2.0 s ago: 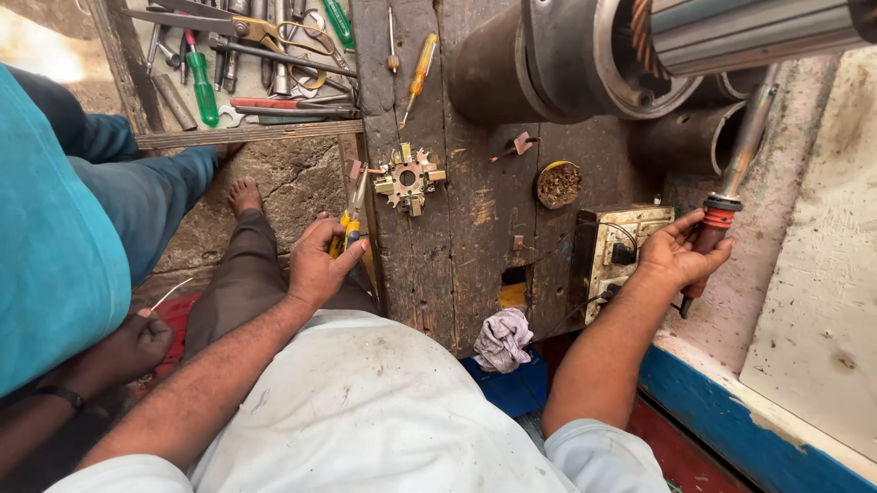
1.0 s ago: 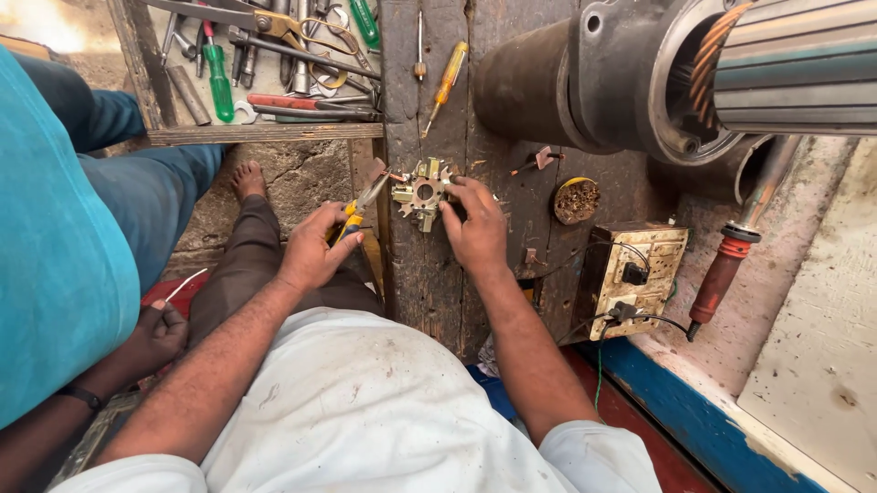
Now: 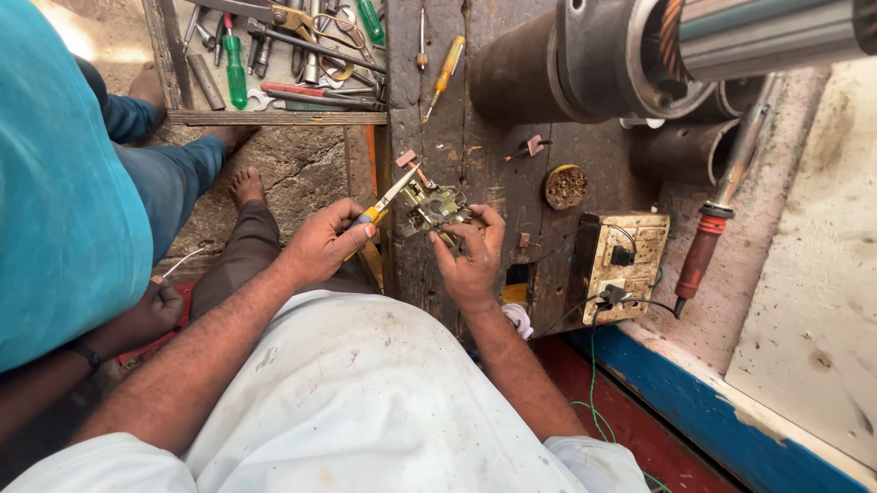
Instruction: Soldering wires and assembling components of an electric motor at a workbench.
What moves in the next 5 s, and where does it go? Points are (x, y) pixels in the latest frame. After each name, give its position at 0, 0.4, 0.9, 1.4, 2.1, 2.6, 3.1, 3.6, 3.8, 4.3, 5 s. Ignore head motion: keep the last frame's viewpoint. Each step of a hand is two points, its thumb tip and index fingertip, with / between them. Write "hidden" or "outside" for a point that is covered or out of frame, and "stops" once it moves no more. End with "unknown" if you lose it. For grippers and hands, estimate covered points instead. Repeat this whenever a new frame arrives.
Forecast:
needle-nose pliers with yellow and grey handles: (374, 214) (384, 233) (383, 249) (383, 250) (364, 269) (342, 262) (343, 263) (349, 259) (349, 257) (359, 260) (360, 236)
round metal brush holder plate: (433, 208) (448, 235) (459, 252) (458, 251) (467, 253) (453, 244) (443, 244) (444, 252) (444, 262) (438, 280) (433, 244)
left hand: (371, 230)/(363, 230) (376, 252)/(367, 248) (371, 273)/(363, 265) (373, 274)/(364, 269) (354, 301)/(344, 282) (322, 291)/(321, 271) (322, 293)/(323, 275) (327, 290)/(327, 276) (326, 288)/(325, 272) (338, 286)/(333, 271) (344, 264)/(341, 246)
right hand: (432, 237)/(446, 229) (455, 261)/(466, 250) (456, 283)/(474, 280) (450, 282)/(463, 284) (488, 266)/(495, 256) (468, 254)/(467, 242) (456, 258)/(446, 237) (453, 260)/(461, 242) (447, 274)/(464, 258) (442, 294)/(460, 281) (444, 266)/(454, 257)

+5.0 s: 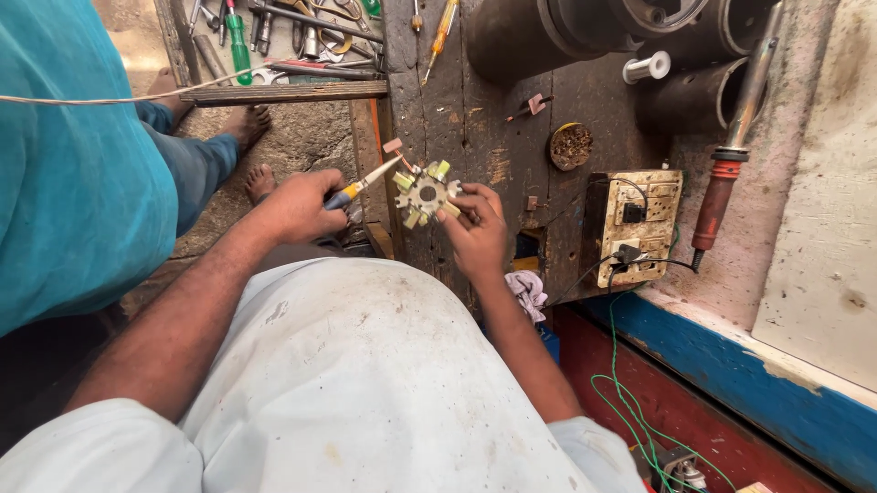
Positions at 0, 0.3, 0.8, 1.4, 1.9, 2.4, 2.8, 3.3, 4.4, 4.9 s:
needle-nose pliers with yellow and grey handles: (355, 189) (354, 182) (331, 165) (334, 155) (346, 155) (350, 154) (344, 158) (282, 177) (342, 148) (350, 168)
round metal brush holder plate: (428, 193) (418, 174) (404, 162) (406, 156) (409, 154) (410, 154) (409, 156) (413, 173) (421, 134) (422, 129)
left hand: (341, 217)/(337, 201) (341, 211)/(336, 195) (325, 194)/(321, 179) (328, 183)/(322, 169) (334, 183)/(328, 176) (340, 181)/(335, 171) (334, 187)/(329, 177) (274, 211)/(270, 193) (332, 181)/(326, 162) (327, 204)/(330, 187)
right hand: (440, 213)/(450, 204) (434, 190)/(440, 178) (423, 180)/(432, 167) (421, 175)/(432, 166) (421, 177)/(433, 169) (421, 178)/(432, 170) (420, 177)/(431, 167) (415, 201)/(421, 186) (392, 161)/(413, 149) (515, 205)/(537, 201)

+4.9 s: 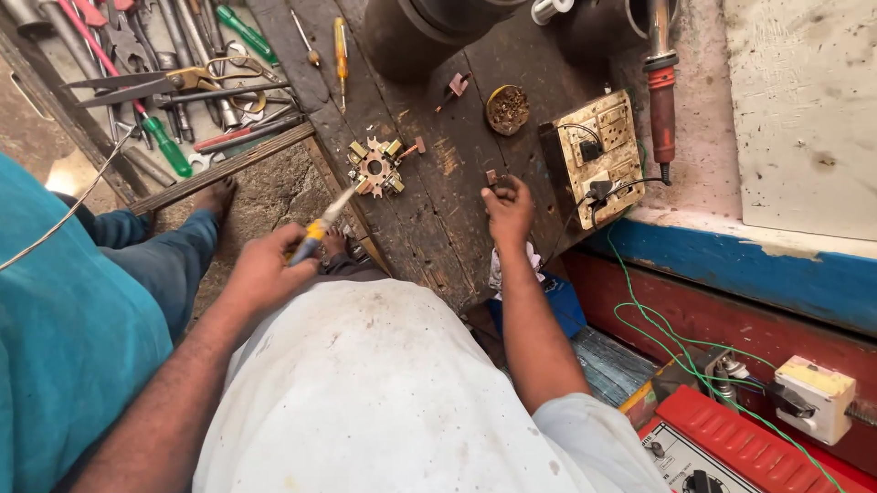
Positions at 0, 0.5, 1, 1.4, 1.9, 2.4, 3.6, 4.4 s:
needle-nose pliers with yellow and grey handles: (318, 229) (421, 224) (426, 213) (424, 221) stops
carbon brush with copper lead: (492, 177) (490, 198) (461, 214) (388, 197) (375, 201) (369, 214) (367, 218) (346, 218)
left hand: (312, 265)/(310, 247) (410, 259)/(411, 231) (442, 234)/(444, 205) (385, 215)/(384, 186) (364, 226)/(367, 195) (362, 220)/(365, 191) (352, 196)/(371, 202) (333, 209)/(347, 205)
right hand: (488, 190)/(507, 177) (491, 210)/(490, 204) (462, 228)/(463, 216) (420, 221)/(416, 194) (410, 204)/(404, 190) (400, 218)/(402, 203) (409, 229)/(409, 218) (505, 297)/(531, 274)

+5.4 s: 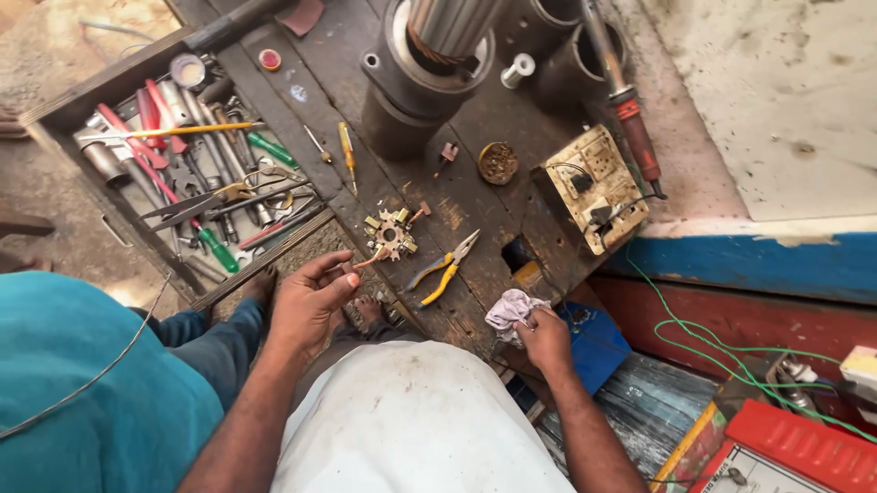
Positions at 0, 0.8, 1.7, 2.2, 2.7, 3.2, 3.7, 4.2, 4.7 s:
carbon brush with copper lead: (356, 267) (287, 249) (240, 261) (231, 241) (210, 215) (192, 159) (197, 132) (195, 123) (201, 118)
crumpled pale lilac rag: (514, 315) (447, 294) stops
small thin metal screwdriver: (318, 145) (318, 145) (312, 128) (290, 70) (285, 71) (298, 60) (290, 60) (290, 71) (268, 106)
left hand: (350, 279)/(349, 256) (280, 262)/(275, 246) (241, 274)/(233, 260) (229, 255)/(224, 243) (209, 220)/(201, 217) (197, 166)/(194, 155) (206, 136)/(198, 129) (204, 129)/(198, 126) (210, 128)/(205, 119)
right hand: (515, 324)/(531, 327) (416, 251)/(420, 222) (289, 130)/(290, 115) (268, 67)/(273, 62) (262, 68)/(267, 62) (285, 58)/(286, 61) (278, 54)/(284, 55) (279, 67)/(278, 73) (240, 103)/(239, 103)

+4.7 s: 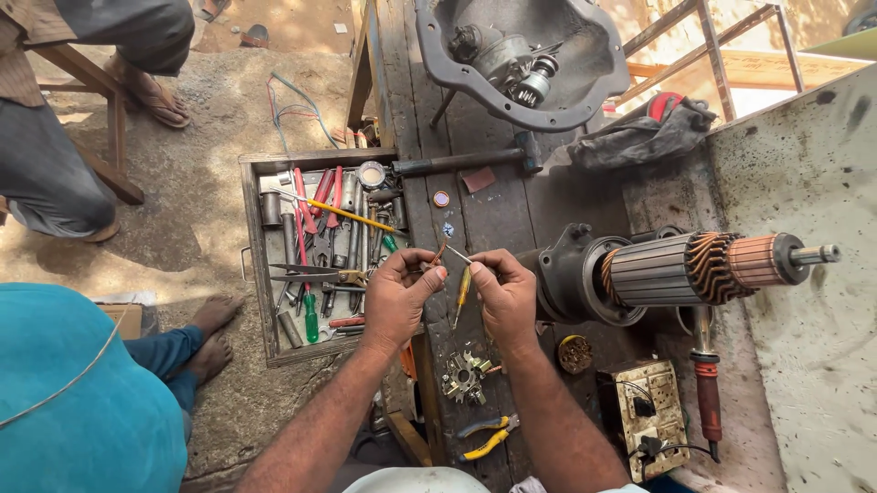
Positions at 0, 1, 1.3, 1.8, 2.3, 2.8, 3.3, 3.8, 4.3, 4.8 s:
carbon brush with copper lead: (436, 259) (441, 269) (448, 276) (446, 278) (439, 283) (448, 293) (404, 286) (347, 369) (388, 365) (419, 433)
small thin metal screwdriver: (462, 256) (464, 264) (470, 269) (473, 274) (479, 283) (479, 284) (463, 272) (456, 248) stops
left hand: (441, 271)/(435, 259) (441, 276)/(441, 266) (431, 276)/(447, 275) (427, 277)/(444, 273) (452, 297)/(439, 276) (459, 304)/(444, 284) (411, 300)/(397, 287) (358, 378)/(350, 362) (393, 375)/(382, 357) (421, 447)/(412, 426)
right hand: (473, 266)/(469, 263) (476, 273)/(472, 267) (483, 278)/(478, 273) (487, 285)/(481, 280) (493, 298)/(490, 293) (490, 296)/(488, 290) (472, 280)/(473, 272) (458, 252)/(460, 242) (491, 455)/(501, 451) (484, 439)/(487, 446)

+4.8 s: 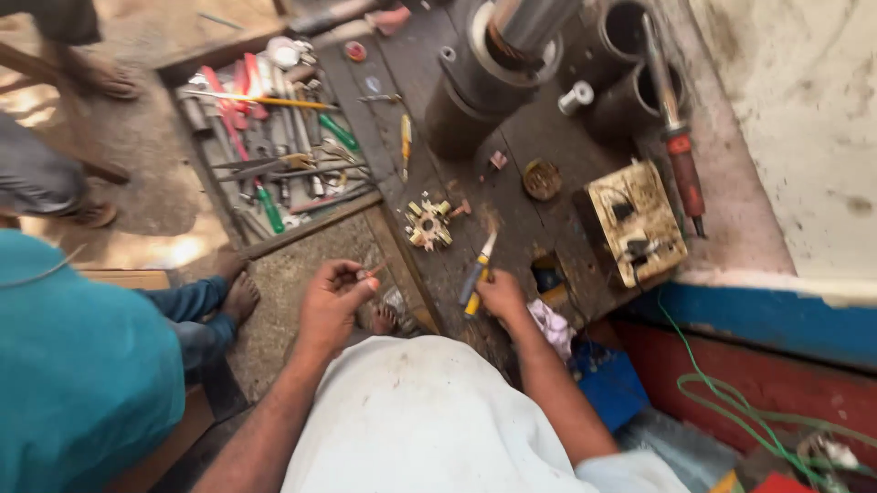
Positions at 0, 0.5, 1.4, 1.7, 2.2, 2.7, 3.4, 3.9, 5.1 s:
needle-nose pliers with yellow and grey handles: (480, 270) (495, 291) (420, 299) (420, 298) (426, 295) (468, 299) (462, 281) (393, 249) (331, 253)
carbon brush with copper lead: (367, 273) (376, 259) (373, 259) (374, 256) (384, 253) (429, 257) (431, 236) (342, 198) (251, 225)
left hand: (371, 284)/(360, 270) (369, 264)/(369, 259) (367, 262)/(362, 253) (367, 261)/(362, 252) (375, 257)/(368, 251) (410, 255)/(397, 238) (421, 273)/(420, 266) (418, 272)/(423, 252) (349, 269)/(352, 258)
right hand: (475, 287)/(481, 294) (503, 316)/(491, 286) (427, 326)/(420, 312) (425, 326)/(419, 312) (425, 319)/(430, 313) (462, 326)/(462, 323) (451, 305)/(456, 304) (399, 291)/(418, 238) (696, 167)/(676, 161)

